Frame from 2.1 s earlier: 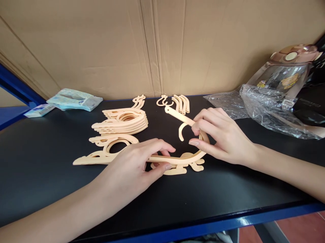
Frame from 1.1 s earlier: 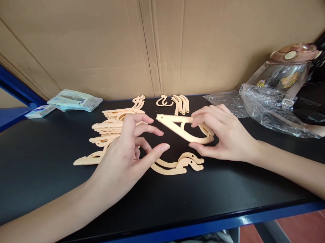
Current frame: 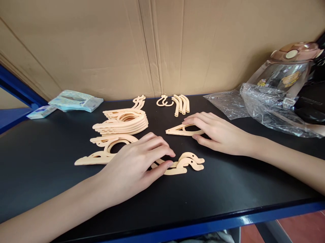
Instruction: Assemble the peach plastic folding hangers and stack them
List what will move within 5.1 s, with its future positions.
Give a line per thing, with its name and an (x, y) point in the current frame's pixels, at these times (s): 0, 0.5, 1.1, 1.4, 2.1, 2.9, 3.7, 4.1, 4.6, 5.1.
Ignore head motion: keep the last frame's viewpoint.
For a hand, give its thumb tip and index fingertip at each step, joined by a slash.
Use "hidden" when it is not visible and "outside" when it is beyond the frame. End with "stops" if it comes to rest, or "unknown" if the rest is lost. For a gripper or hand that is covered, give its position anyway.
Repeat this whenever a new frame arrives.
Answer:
peach folding hanger body with hook: (187, 128) (186, 127) (186, 127) (186, 127) (186, 127) (188, 132) (188, 142) stops
peach curved hanger end piece: (180, 168) (180, 166) (173, 161) (170, 152) (179, 162) (166, 150) (159, 150) (161, 154) (162, 157) (164, 158)
left hand: (171, 161)/(173, 159) (172, 170)/(180, 165) (162, 151)/(175, 145) (164, 149)/(169, 142) (184, 174)/(174, 157) (169, 154)/(163, 154) (168, 154)/(153, 160) (169, 156)/(152, 165) (169, 156)/(154, 166) (169, 157)/(155, 165)
right hand: (195, 136)/(184, 128) (189, 180)/(184, 158) (188, 175)/(179, 149) (188, 156)/(191, 154) (185, 160)/(192, 166) (186, 143)/(183, 141) (187, 156)/(184, 153) (187, 157)/(186, 154) (187, 158)/(186, 158) (186, 158)/(187, 158)

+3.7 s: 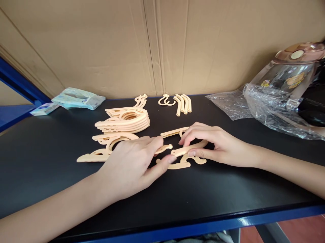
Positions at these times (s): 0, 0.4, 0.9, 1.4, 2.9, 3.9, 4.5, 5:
peach folding hanger body with hook: (190, 141) (191, 141) (191, 142) (192, 143) (193, 137) (187, 136) (182, 139) (184, 140)
peach curved hanger end piece: (160, 149) (163, 153) (164, 156) (166, 157) (176, 140) hidden hidden (168, 130)
left hand: (170, 154)/(155, 159) (171, 155)/(154, 164) (171, 155)/(156, 164) (170, 156)/(156, 164) (160, 154)/(171, 159) (166, 156)/(180, 151) (156, 147)/(171, 145) (161, 141)/(166, 137)
right hand: (189, 155)/(186, 152) (189, 157)/(188, 154) (189, 157)/(187, 157) (188, 157)/(189, 157) (191, 133)/(183, 131) (192, 133)/(182, 132) (188, 135)/(183, 129) (190, 137)/(183, 126)

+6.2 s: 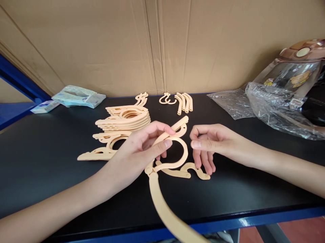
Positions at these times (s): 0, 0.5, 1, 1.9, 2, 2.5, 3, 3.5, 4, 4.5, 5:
peach folding hanger body with hook: (161, 162) (165, 168) (173, 160) (184, 142) (183, 143) (177, 141) (175, 142) (174, 135) (169, 132) stops
peach curved hanger end piece: (179, 132) (186, 140) (189, 138) (193, 127) (195, 127) (189, 128) (185, 127) (185, 126) (179, 124) (177, 120) (177, 121)
peach curved hanger end piece: (184, 171) (184, 171) (184, 171) (184, 171) (184, 171) (190, 189) (226, 162) (215, 142) (207, 139) (206, 143) (202, 147)
left hand: (174, 140)/(175, 138) (182, 146)/(182, 146) (181, 147)/(185, 138) (177, 155)/(189, 155) (173, 152)/(184, 152) (175, 157)/(173, 150) (179, 156)/(179, 144) (191, 161)/(192, 162) (190, 155)/(190, 154) (188, 150)/(186, 152) (188, 151)/(192, 148)
right hand: (188, 144)/(194, 149) (183, 152)/(192, 142) (192, 141)/(191, 137) (191, 127)/(194, 128) (192, 126)/(195, 128) (199, 181)/(195, 184) (214, 151)/(216, 151) (205, 137)/(203, 136) (201, 145)/(209, 151) (198, 150)/(213, 156) (198, 156)/(209, 160)

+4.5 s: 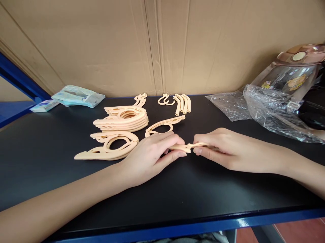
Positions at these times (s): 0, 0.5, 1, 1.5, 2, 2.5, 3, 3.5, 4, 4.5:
peach curved hanger end piece: (174, 122) (174, 122) (175, 120) (173, 119) (170, 116) (170, 117) (170, 117) (167, 116) (166, 117) (170, 118)
peach curved hanger end piece: (200, 144) (197, 148) (197, 148) (195, 151) (195, 155) (194, 155) (194, 157) (194, 160) (197, 161) (203, 160)
left hand: (184, 151)/(182, 152) (184, 152)/(188, 149) (184, 151)/(190, 152) (183, 152)/(187, 149) (183, 157)/(188, 152) (185, 155)/(188, 155) (185, 156)/(186, 156) (185, 161)/(187, 159) (183, 160)/(185, 158) (184, 160)/(188, 153)
right hand: (194, 151)/(208, 157) (194, 157)/(204, 161) (193, 154)/(202, 159) (193, 152)/(202, 155) (191, 156)/(205, 158) (190, 158)/(204, 159) (190, 160)/(206, 164) (191, 162)/(207, 164) (188, 161)/(207, 161) (187, 165)/(204, 159)

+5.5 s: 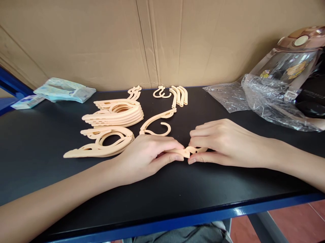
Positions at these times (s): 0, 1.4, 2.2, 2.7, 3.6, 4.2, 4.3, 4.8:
peach folding hanger body with hook: (159, 133) (158, 131) (159, 132) (160, 128) (169, 141) stops
peach curved hanger end piece: (167, 115) (159, 108) (163, 110) (157, 107) (158, 112) (161, 112) stops
peach curved hanger end piece: (199, 150) (198, 150) (197, 158) (198, 139) (181, 142) (188, 152) (188, 152) hidden
left hand: (182, 155)/(181, 160) (182, 153)/(187, 149) (181, 155)/(181, 151) (179, 151)/(187, 153) (175, 139)/(175, 132) (173, 139)/(171, 125) stops
right hand: (189, 161)/(201, 156) (187, 184)/(200, 161) (186, 175)/(202, 159) (190, 159)/(195, 138) (195, 170)/(190, 154) (196, 162)/(185, 159) (196, 162)/(184, 159) (195, 162)/(187, 163)

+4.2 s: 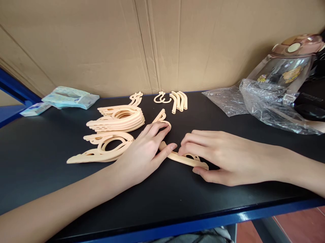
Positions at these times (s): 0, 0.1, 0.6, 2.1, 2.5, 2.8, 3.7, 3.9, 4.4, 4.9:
peach folding hanger body with hook: (168, 144) (168, 145) (168, 145) (175, 135) (183, 137) (182, 135) (181, 131) (183, 132) (178, 139) (178, 143)
peach curved hanger end piece: (161, 117) (162, 117) (162, 117) (170, 120) (174, 125) (175, 126) (167, 128) hidden hidden hidden
peach curved hanger end piece: (189, 156) (189, 156) hidden hidden hidden hidden (176, 122) (176, 121) hidden hidden
left hand: (174, 144)/(171, 129) (175, 144)/(172, 129) (175, 145)/(172, 131) (178, 148)/(176, 138) (177, 153)/(185, 139) (174, 154)/(185, 149) (177, 157)/(192, 143) (169, 144)/(178, 132) (176, 149)/(176, 127) (178, 156)/(174, 131)
right hand: (197, 166)/(186, 163) (197, 167)/(185, 163) (196, 167)/(188, 168) (196, 140)/(175, 141) (200, 133)/(181, 134) (197, 128)/(186, 126) (188, 141)/(181, 128) (186, 152)/(180, 125) (194, 152)/(175, 129) (189, 158)/(176, 123)

